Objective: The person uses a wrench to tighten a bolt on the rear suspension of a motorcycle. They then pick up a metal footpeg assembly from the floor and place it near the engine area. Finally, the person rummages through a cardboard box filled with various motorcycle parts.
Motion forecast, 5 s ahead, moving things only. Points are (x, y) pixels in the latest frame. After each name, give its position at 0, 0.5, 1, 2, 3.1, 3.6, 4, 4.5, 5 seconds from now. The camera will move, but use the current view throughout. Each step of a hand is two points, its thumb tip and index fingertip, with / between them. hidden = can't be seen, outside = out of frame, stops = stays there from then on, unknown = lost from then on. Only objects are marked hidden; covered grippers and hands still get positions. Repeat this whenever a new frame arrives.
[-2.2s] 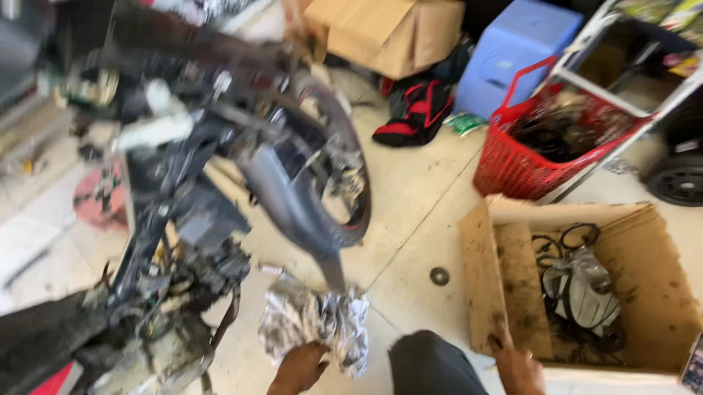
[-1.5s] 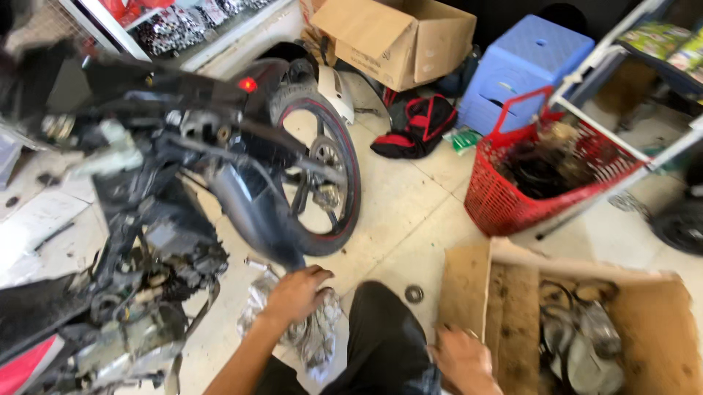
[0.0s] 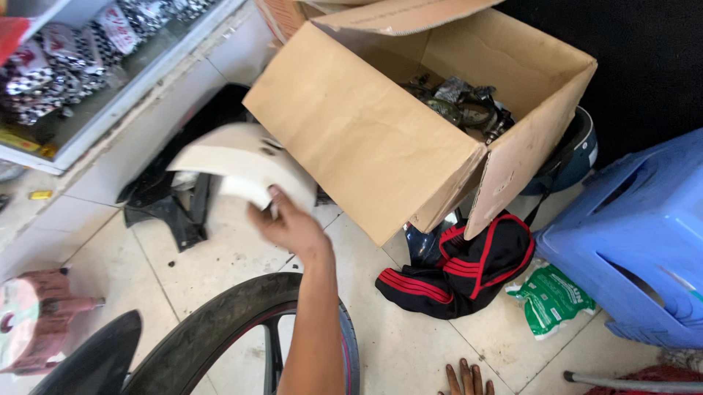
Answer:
white plastic fairing panel: (244, 162) hidden hidden hidden (331, 1) hidden hidden hidden hidden
black metal footpeg assembly: (293, 231) (293, 231) (310, 197) (303, 210) outside outside outside hidden hidden
right hand: (433, 387)/(446, 357) (436, 391)/(447, 364) (436, 390)/(448, 361) (438, 394)/(448, 365) outside outside outside unknown

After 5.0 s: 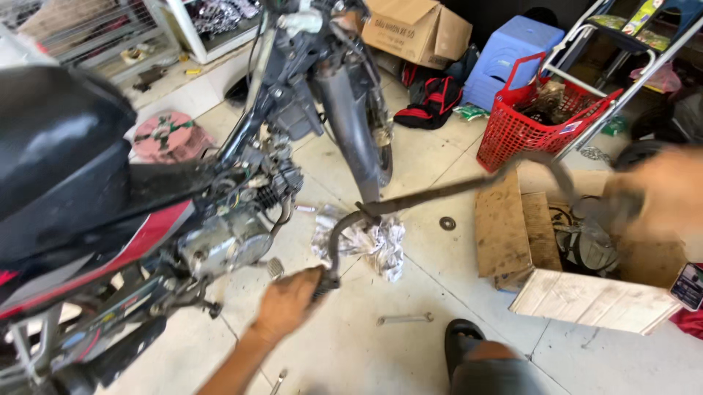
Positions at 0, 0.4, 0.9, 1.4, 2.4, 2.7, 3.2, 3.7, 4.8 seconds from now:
black metal footpeg assembly: (428, 197) (396, 304) (402, 312) (377, 297) (304, 240) (281, 244) (260, 265) (259, 268) (233, 283)
left hand: (328, 293)/(323, 278) (298, 333)/(307, 319) (316, 338)/(326, 326) (289, 308)/(290, 295) (293, 298)/(301, 271) (294, 300)/(300, 271) (307, 296)/(312, 297) (311, 294)/(304, 269) (240, 314)/(240, 306)
right hand: (613, 232)/(612, 211) (531, 291)/(520, 284) (519, 319)/(512, 306) (483, 375)/(481, 361) (333, 261)/(334, 267) (294, 234)/(297, 237) (263, 254)/(267, 257) (266, 274)/(263, 277) (234, 301)/(237, 304)

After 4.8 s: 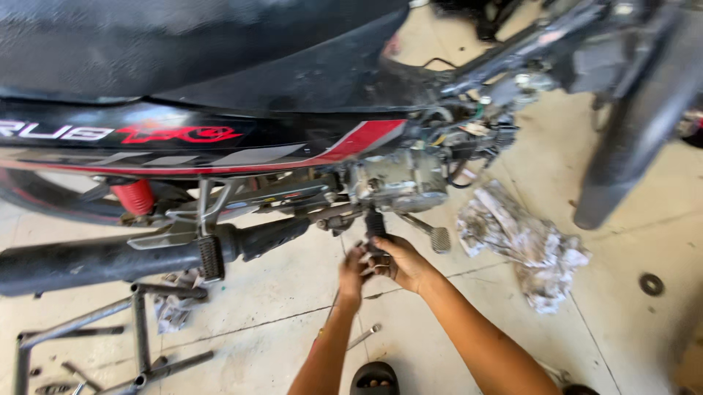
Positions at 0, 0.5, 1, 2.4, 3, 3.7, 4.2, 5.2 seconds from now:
black metal footpeg assembly: (373, 223) (355, 212) hidden hidden hidden hidden hidden hidden
stained cardboard parts box: (672, 373) (672, 373) outside outside outside outside stops
left hand: (364, 254)/(364, 244) (373, 252)/(375, 253) (548, 306)/(543, 282) (648, 336)/(650, 313) (646, 330)/(651, 315) (644, 331)/(648, 316) stops
right hand: (371, 244)/(369, 246) (662, 340)/(652, 310) outside (633, 352)/(633, 344) (617, 289)/(617, 293) (620, 301)/(615, 300) (620, 309)/(613, 309) (600, 310)/(597, 316)

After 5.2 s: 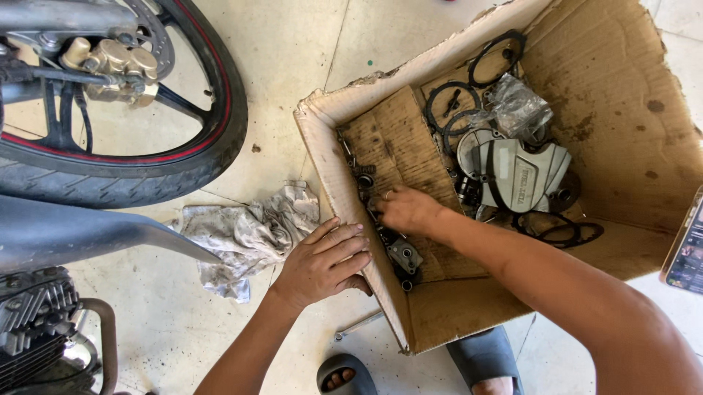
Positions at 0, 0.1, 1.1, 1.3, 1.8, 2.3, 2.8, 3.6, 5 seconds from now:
small gray metal pump housing: (404, 256) (404, 256) (383, 168) (377, 146) (359, 132) (359, 132) (359, 132) (359, 132) hidden
left hand: (375, 295)/(370, 263) (375, 295)/(370, 263) (378, 294)/(373, 260) (375, 296)/(372, 261) (376, 295)/(371, 261) (380, 297)/(375, 259) (379, 296)/(372, 259) (375, 286)/(372, 249) (376, 253)/(372, 256)
right hand: (381, 220)/(386, 226) (382, 225)/(386, 229) (406, 236)/(410, 245) (407, 221)/(413, 234) (399, 251)/(415, 266) (408, 232)/(424, 244) (413, 280)/(420, 275) (425, 226)/(447, 229) (397, 246)/(396, 246)

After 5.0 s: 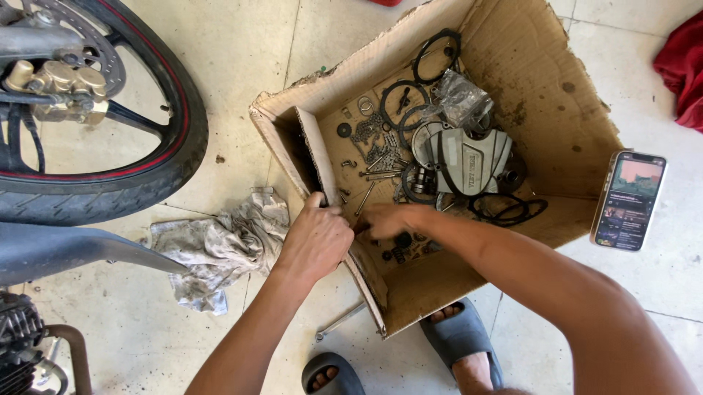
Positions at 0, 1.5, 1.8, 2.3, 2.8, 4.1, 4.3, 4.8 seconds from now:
stained cardboard parts box: (439, 165) (438, 169) (437, 169) (428, 172) (425, 172) stops
silver engine cover: (473, 160) (468, 161) (440, 121) (365, 125) stops
round dark metal gear: (510, 176) hidden hidden hidden hidden hidden hidden (497, 148)
right hand: (363, 242)/(363, 243) (471, 193)/(486, 142) (456, 171)/(467, 107) (445, 133)/(445, 128) (454, 162)/(470, 161) (493, 154)/(504, 155) (485, 161)/(492, 164) (504, 160)/(502, 160)

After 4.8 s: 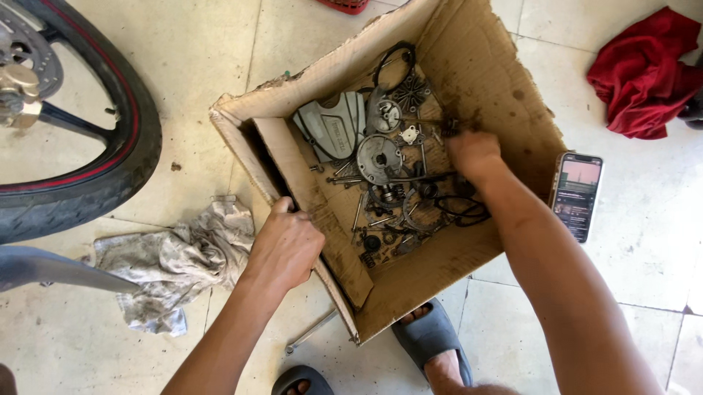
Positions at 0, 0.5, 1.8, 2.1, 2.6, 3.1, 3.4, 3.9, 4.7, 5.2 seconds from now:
round dark metal gear: (459, 148) (415, 93) (394, 83) stops
left hand: (310, 262)/(305, 263) (313, 262)/(306, 261) (316, 254)/(309, 256) (316, 252)/(310, 257) (317, 256)/(311, 258) (315, 256)/(311, 255) (312, 260)/(314, 247) (301, 256)/(296, 256) (296, 258)/(289, 266) (299, 257)/(290, 265)
right hand: (465, 160)/(463, 160) (439, 106)/(448, 121) (400, 204)/(411, 211) (390, 249)/(395, 243) (374, 250)/(371, 245) (354, 218)/(362, 221) (324, 231)/(328, 236) (305, 248)/(316, 255) (315, 224)/(311, 222) (338, 233)/(338, 230)

